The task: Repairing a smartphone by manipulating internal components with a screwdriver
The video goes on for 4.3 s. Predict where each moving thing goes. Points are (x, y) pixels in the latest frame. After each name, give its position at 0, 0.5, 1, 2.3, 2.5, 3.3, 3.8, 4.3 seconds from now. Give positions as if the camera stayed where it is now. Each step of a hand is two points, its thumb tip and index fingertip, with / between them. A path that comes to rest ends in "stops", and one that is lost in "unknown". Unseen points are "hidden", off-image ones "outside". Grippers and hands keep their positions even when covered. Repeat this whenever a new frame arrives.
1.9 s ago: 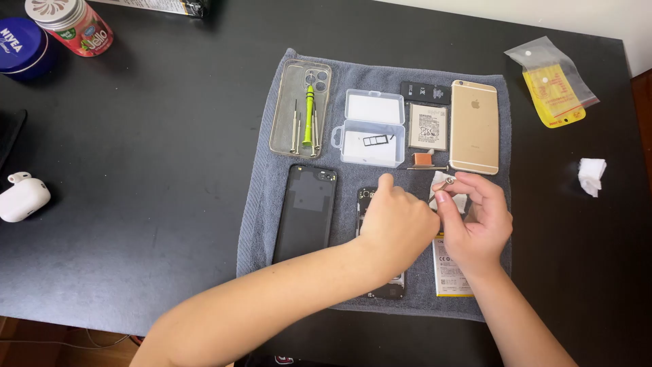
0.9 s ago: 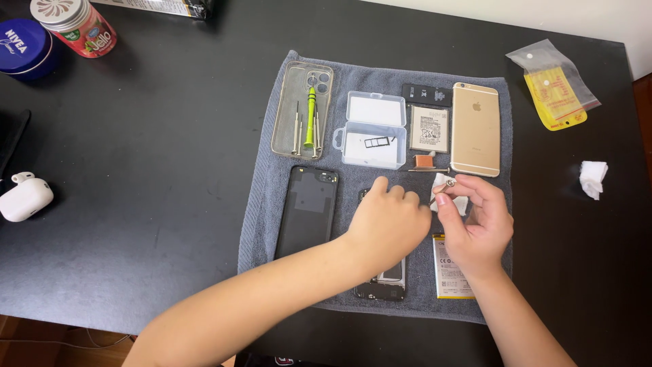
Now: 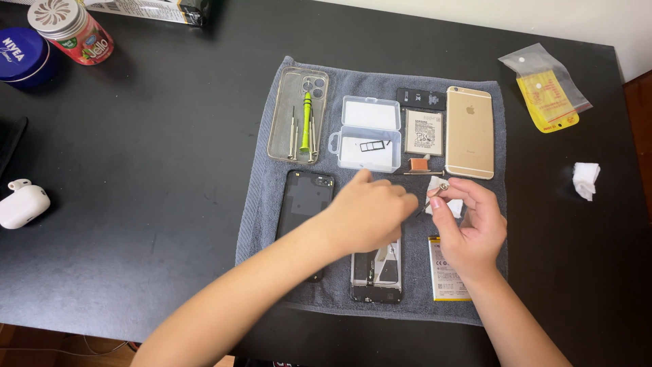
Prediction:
small silver precision screwdriver: (434, 196) (419, 206) (416, 206) stops
left hand: (391, 217)/(403, 214) (338, 205)/(337, 203) (341, 209)/(336, 211) stops
right hand: (432, 198)/(450, 180) (421, 207)/(428, 195) (418, 208)/(426, 197) (413, 208)/(417, 200) (409, 209)/(411, 202) (415, 210)/(420, 200) stops

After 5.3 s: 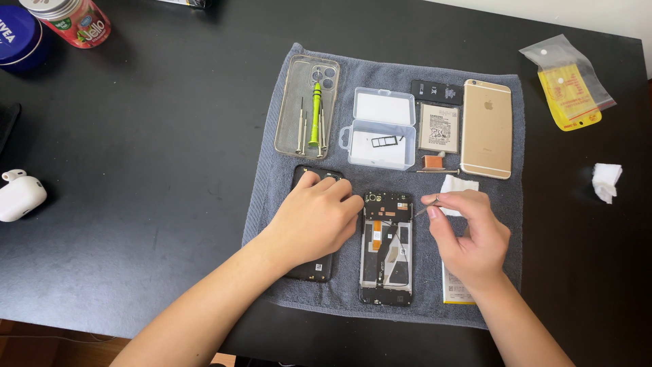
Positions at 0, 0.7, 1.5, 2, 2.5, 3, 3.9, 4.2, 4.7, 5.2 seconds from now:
small silver precision screwdriver: (427, 208) (429, 206) (428, 206) (429, 206) (431, 205) (434, 204) (439, 197) stops
left hand: (352, 212)/(348, 212) (352, 213)/(350, 212) (352, 213)/(350, 213) (352, 214)/(350, 213) (352, 214)/(348, 214) (351, 214)/(349, 214) (354, 220)/(360, 212) (354, 219)/(362, 211) stops
right hand: (431, 207)/(436, 199) (428, 208)/(441, 198) (430, 208)/(440, 195) (430, 208)/(439, 196) (435, 207)/(442, 193) (436, 207)/(447, 191) (444, 196)/(450, 176) stops

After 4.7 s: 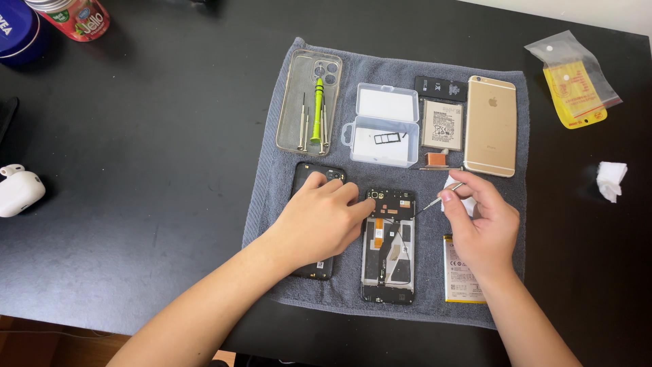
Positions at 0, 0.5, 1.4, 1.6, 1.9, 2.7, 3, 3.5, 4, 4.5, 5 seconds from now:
left hand: (356, 216)/(365, 208) (355, 216)/(367, 206) (356, 217)/(366, 207) (356, 218)/(366, 208) (356, 217)/(367, 207) (356, 217)/(367, 208) (356, 216)/(368, 206) (356, 217)/(366, 207) (391, 223)/(395, 222) (395, 223)/(400, 216) (396, 221)/(402, 216)

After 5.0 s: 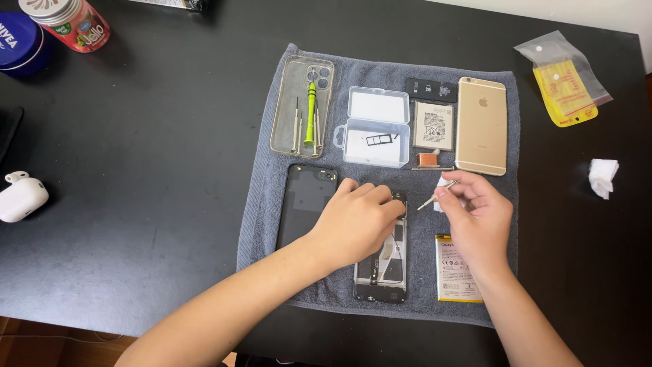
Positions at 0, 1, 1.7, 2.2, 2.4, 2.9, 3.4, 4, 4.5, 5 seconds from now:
left hand: (389, 221)/(395, 216) (390, 219)/(395, 218) (394, 223)/(400, 220) (400, 218)/(402, 215) (400, 219)/(400, 216) (398, 203)/(404, 196) (364, 139)/(366, 140) (364, 132)/(367, 134) (366, 214)/(366, 180) (372, 218)/(365, 191)
right hand: (439, 190)/(442, 176) (435, 190)/(439, 176) (435, 190)/(439, 175) (437, 190)/(440, 175) (437, 190)/(440, 176) (442, 189)/(446, 174) (438, 189)/(442, 176) (438, 189)/(441, 177) (446, 187)/(461, 166) (446, 187)/(463, 173)

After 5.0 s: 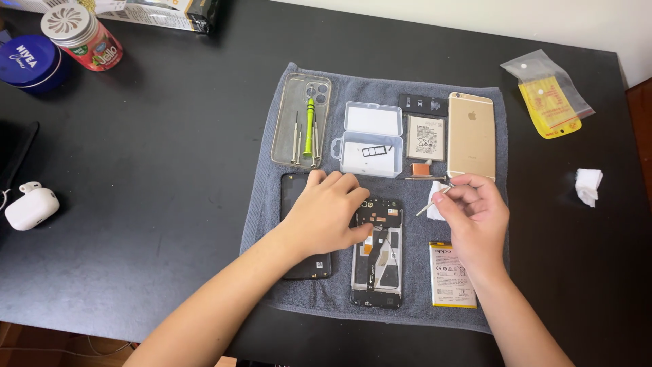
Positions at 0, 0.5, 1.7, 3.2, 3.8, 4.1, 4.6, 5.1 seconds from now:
small silver precision screwdriver: (434, 200) (423, 204) (406, 217) stops
left hand: (369, 226)/(362, 199) (375, 234)/(369, 203) (347, 228)/(356, 207) (369, 231)/(368, 203) stops
right hand: (439, 196)/(455, 182) (428, 202)/(448, 187) (411, 215)/(419, 207) (404, 215)/(405, 209) stops

